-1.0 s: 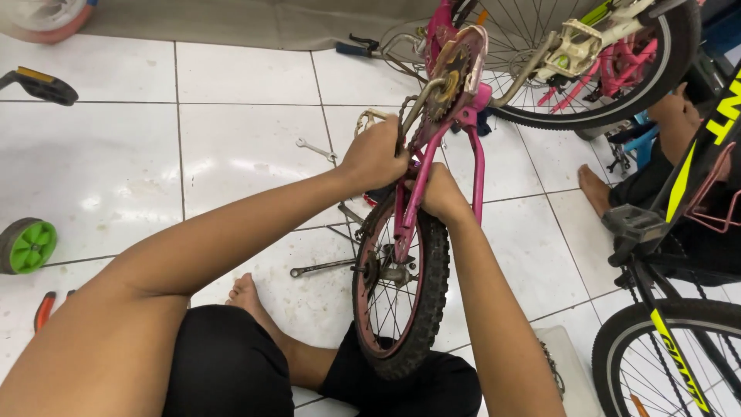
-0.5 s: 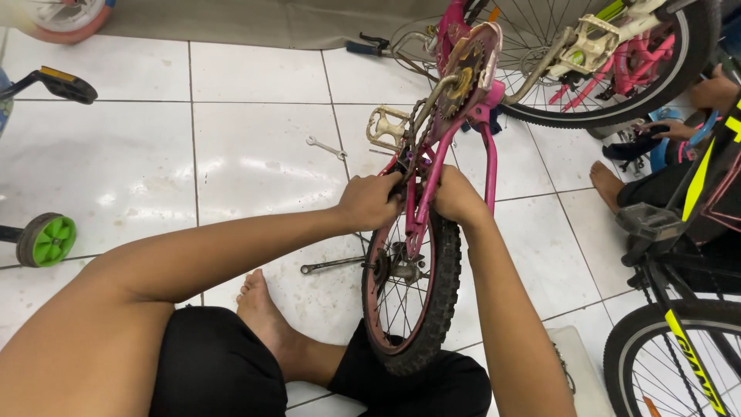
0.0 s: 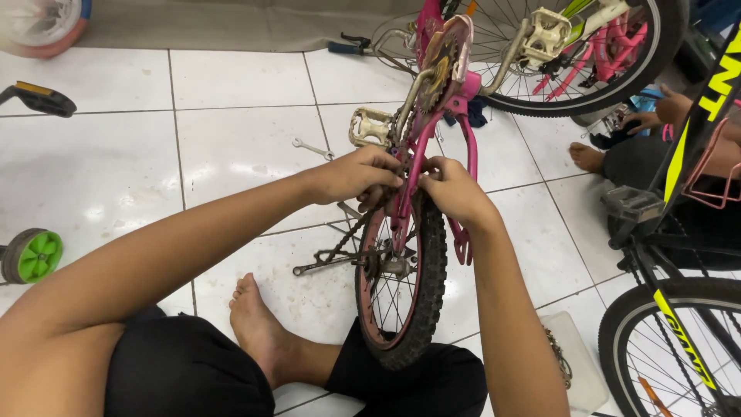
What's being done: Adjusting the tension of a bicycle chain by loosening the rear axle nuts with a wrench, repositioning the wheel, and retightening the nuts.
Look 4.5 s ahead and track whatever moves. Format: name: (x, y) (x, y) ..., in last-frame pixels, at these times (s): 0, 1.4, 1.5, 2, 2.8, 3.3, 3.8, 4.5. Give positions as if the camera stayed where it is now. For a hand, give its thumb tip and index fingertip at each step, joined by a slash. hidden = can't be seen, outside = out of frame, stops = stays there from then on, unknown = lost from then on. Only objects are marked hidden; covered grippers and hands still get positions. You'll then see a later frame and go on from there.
rusty bicycle chain: (388, 191) (434, 181) (432, 183) (414, 199) (399, 218) (398, 230) (398, 225) (407, 210)
left hand: (393, 182)/(399, 191) (459, 165)/(455, 159) (458, 172)/(453, 159) (342, 257)/(370, 240) (381, 251)/(386, 228) (377, 252)/(384, 244) (383, 233)/(393, 243) (405, 253)/(408, 244)
right hand: (423, 179)/(421, 171) (404, 236)/(410, 201) (411, 224)/(406, 218) (438, 212)/(432, 209) (412, 225)/(415, 215) (389, 261)/(401, 259) (395, 263)/(402, 263) (394, 268)/(398, 268)

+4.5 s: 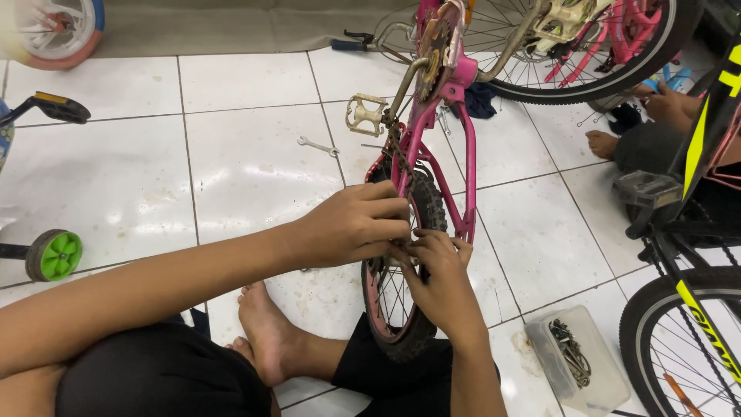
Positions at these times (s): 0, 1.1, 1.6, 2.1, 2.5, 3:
rusty bicycle chain: (408, 203) (408, 214) (404, 208) (412, 210) (432, 224) (403, 134)
left hand: (406, 243)/(409, 235) (405, 249)/(417, 228) (401, 210)/(409, 207) (408, 211)/(415, 208) (432, 274)/(436, 266) (431, 64)/(425, 79)
right hand: (398, 262)/(403, 262) (411, 240)/(416, 228) (426, 248)/(427, 245) (422, 228)/(429, 225) (433, 208)/(437, 207) (410, 184)/(405, 170)

